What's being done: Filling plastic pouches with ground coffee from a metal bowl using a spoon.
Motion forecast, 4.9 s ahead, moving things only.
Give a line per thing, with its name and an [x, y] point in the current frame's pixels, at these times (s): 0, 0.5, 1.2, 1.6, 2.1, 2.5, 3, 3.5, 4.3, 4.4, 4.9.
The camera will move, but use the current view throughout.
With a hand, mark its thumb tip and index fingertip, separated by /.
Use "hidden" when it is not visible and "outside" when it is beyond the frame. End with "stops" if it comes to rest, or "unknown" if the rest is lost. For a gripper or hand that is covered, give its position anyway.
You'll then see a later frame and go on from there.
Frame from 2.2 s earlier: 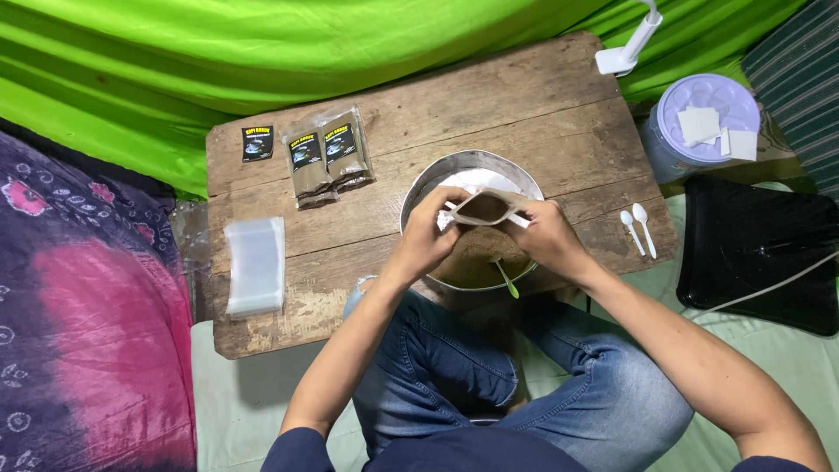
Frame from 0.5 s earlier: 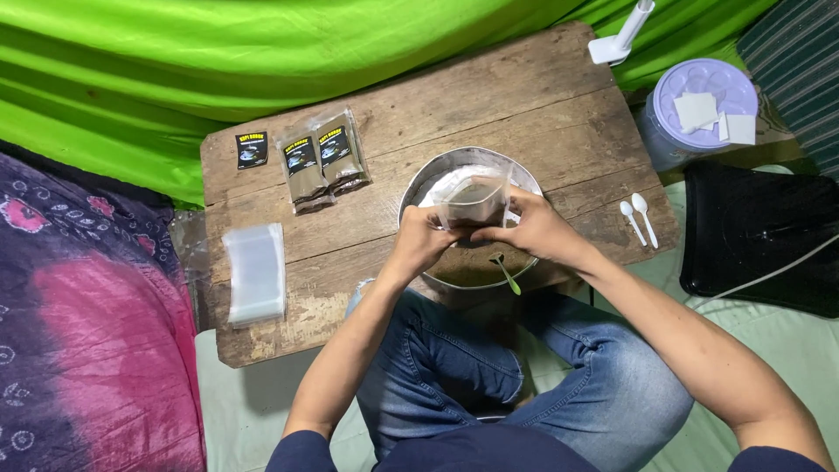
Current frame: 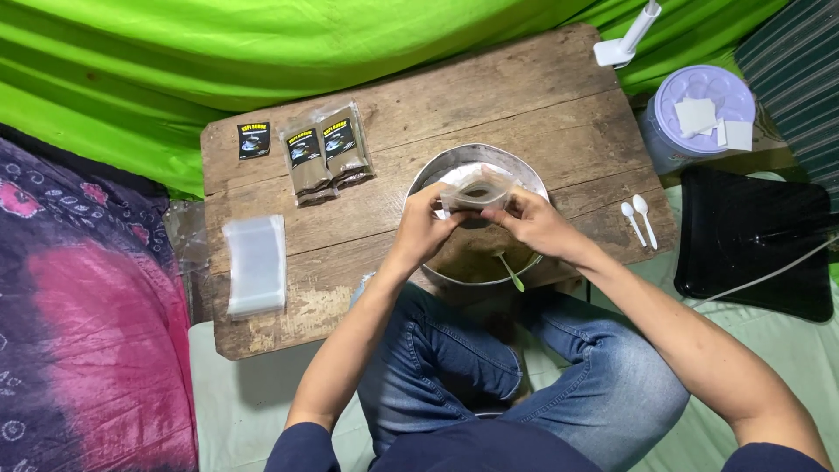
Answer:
clear plastic pouch with ground coffee: [475, 193] [475, 186] [489, 195] [482, 169] [475, 166] [480, 170] [479, 173] [479, 171] [420, 175] [415, 176] [428, 184]
left hand: [475, 216]/[465, 201] [481, 216]/[475, 198] [467, 219]/[468, 173] [471, 203]/[478, 196] [461, 198]/[470, 186] [452, 192]/[462, 185] [461, 193]/[462, 187] [460, 191]/[461, 183] [467, 196]/[406, 142] [473, 202]/[408, 148] [483, 209]/[421, 147]
right hand: [485, 216]/[474, 189] [487, 228]/[482, 210] [476, 232]/[477, 182] [514, 182]/[514, 158] [506, 186]/[505, 164] [512, 185]/[515, 171] [499, 190]/[500, 181] [489, 197]/[493, 181] [495, 233]/[481, 205] [496, 289]/[486, 244] [515, 268]/[495, 260]

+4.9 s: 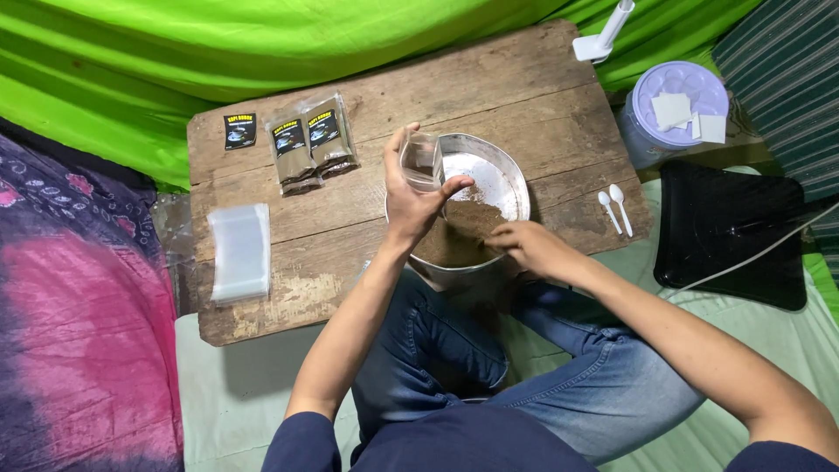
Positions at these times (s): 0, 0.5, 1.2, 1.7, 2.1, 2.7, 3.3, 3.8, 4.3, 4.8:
clear plastic pouch with ground coffee: [421, 161] [431, 172] [435, 169] [457, 171] [467, 169] [452, 174] [453, 180] [449, 180] [447, 177] [445, 170]
metal spoon with green handle: [495, 235] [494, 226] [500, 207] [536, 119] [481, 143] [513, 187] [499, 214] [510, 198] [524, 180] [539, 158]
left hand: [476, 185]/[415, 125] [482, 196]/[426, 131] [467, 179]/[437, 135] [472, 184]/[456, 137] [498, 184]/[475, 131] [483, 184]/[457, 140] [490, 198]/[462, 135] [487, 186]/[459, 155] [483, 185]/[456, 154] [488, 189]/[449, 138]
right hand: [507, 250]/[487, 242] [503, 222]/[500, 214] [513, 209]/[506, 195] [566, 120]/[574, 94] [490, 166]/[484, 148] [519, 194]/[525, 189] [510, 226]/[513, 221] [498, 233]/[492, 223] [494, 235]/[489, 226] [548, 160]/[549, 145]

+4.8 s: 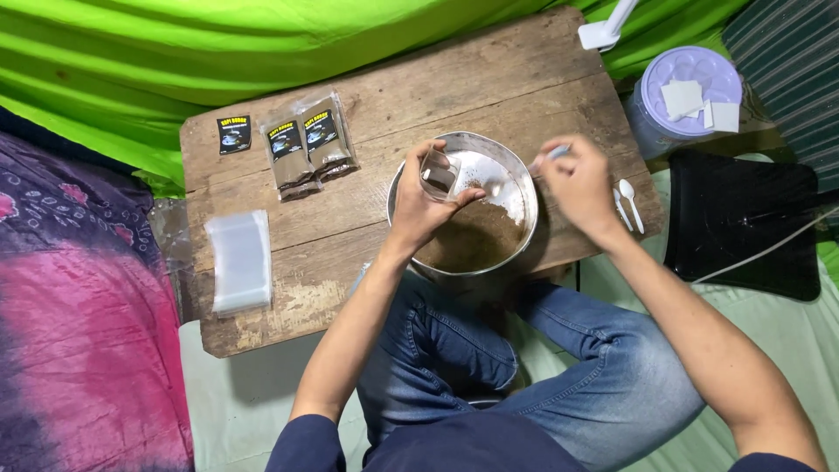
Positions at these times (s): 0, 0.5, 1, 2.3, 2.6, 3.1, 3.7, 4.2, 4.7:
clear plastic pouch with ground coffee: [439, 174] [463, 175] [444, 184] [449, 184] [457, 186] [440, 184] [431, 187] [426, 182] [449, 190]
metal spoon with green handle: [537, 164] [494, 172] [505, 185] [526, 142] [482, 172] [493, 218] [495, 216] [497, 214] [514, 150]
left hand: [484, 193]/[441, 141] [504, 200]/[465, 142] [484, 188]/[454, 161] [483, 204]/[447, 153] [493, 206]/[455, 153] [468, 190]/[446, 155] [473, 190]/[434, 153] [468, 193]/[426, 151] [486, 218]/[451, 160]
right hand: [545, 160]/[546, 144] [489, 172]/[484, 159] [517, 172]/[517, 169] [546, 132]/[550, 106] [477, 167]/[471, 149] [495, 210]/[493, 205] [480, 243]/[478, 238] [498, 207]/[498, 201] [533, 142]/[548, 127]

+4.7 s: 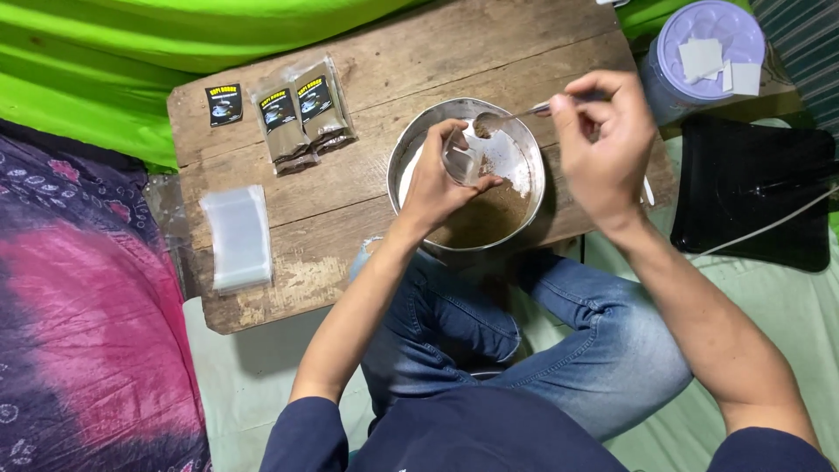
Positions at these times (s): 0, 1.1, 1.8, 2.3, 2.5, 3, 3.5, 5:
clear plastic pouch with ground coffee: [461, 157] [436, 154] [438, 150] [469, 156] [481, 160] [466, 159] [453, 153] [466, 157]
metal spoon with green handle: [535, 111] [502, 197] [509, 188] [555, 105] [503, 150] [545, 112] [504, 200] [535, 113]
left hand: [500, 187]/[465, 124] [478, 160]/[441, 118] [476, 155]/[438, 114] [495, 175]/[471, 117] [505, 181]/[483, 126] [496, 171]/[471, 124] [484, 164]/[457, 123] [488, 176]/[464, 121]
right hand: [556, 102]/[575, 85] [514, 188]/[508, 183] [515, 183]/[513, 176] [573, 93]/[595, 52] [500, 151]/[496, 131] [569, 105]/[574, 94] [518, 197]/[507, 192] [551, 102]/[569, 66]

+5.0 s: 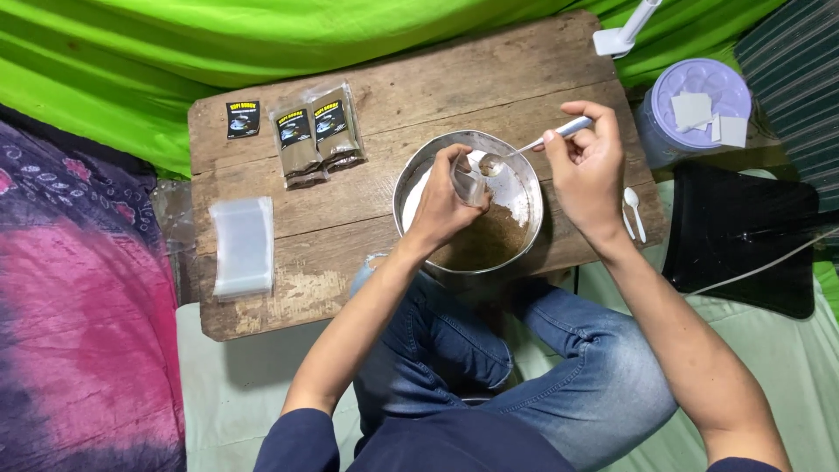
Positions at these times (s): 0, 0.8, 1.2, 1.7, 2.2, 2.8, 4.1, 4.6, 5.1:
clear plastic pouch with ground coffee: [468, 181] [465, 179] [453, 172] [459, 181] [454, 177] [458, 177] [457, 178] [445, 173] [441, 172]
metal spoon with green handle: [535, 144] [523, 151] [510, 231] hidden hidden [544, 147] hidden hidden hidden
left hand: [488, 200]/[468, 148] [488, 195]/[464, 145] [479, 190]/[453, 141] [489, 195]/[463, 144] [480, 189]/[462, 147] [478, 192]/[457, 145] [481, 189]/[458, 145] [474, 183]/[447, 142] [469, 181]/[441, 141]
right hand: [550, 136]/[567, 104] [546, 145]/[554, 135] [525, 236]/[510, 227] [501, 238]/[499, 233] [503, 231]/[493, 225] [558, 141]/[574, 117] [503, 236]/[494, 231] [495, 232]/[486, 227] [501, 233]/[487, 216]

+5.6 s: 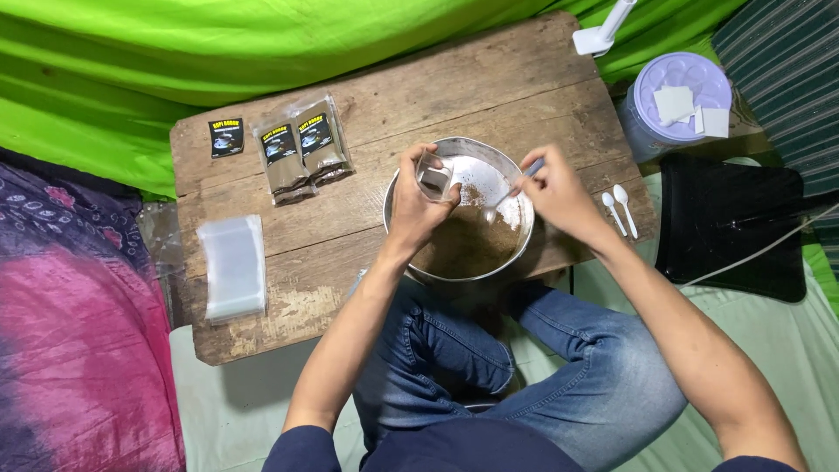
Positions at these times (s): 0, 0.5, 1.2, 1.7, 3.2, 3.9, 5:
clear plastic pouch with ground coffee: [435, 177] [462, 178] [455, 182] [450, 181] [454, 185] [447, 180] [464, 139]
metal spoon with green handle: [515, 186] [491, 163] [513, 200] hidden hidden [500, 262] [500, 262]
left hand: [460, 187]/[432, 148] [476, 197]/[458, 148] [480, 187]/[455, 151] [477, 191]/[450, 153] [479, 199]/[451, 153] [478, 190]/[445, 148] [483, 205]/[463, 183]
right hand: [519, 180]/[523, 160] [509, 155]/[513, 146] [524, 186]/[524, 181] [498, 242]/[491, 237] [537, 166]/[535, 163] [493, 290]/[486, 240] [471, 205]/[481, 187]

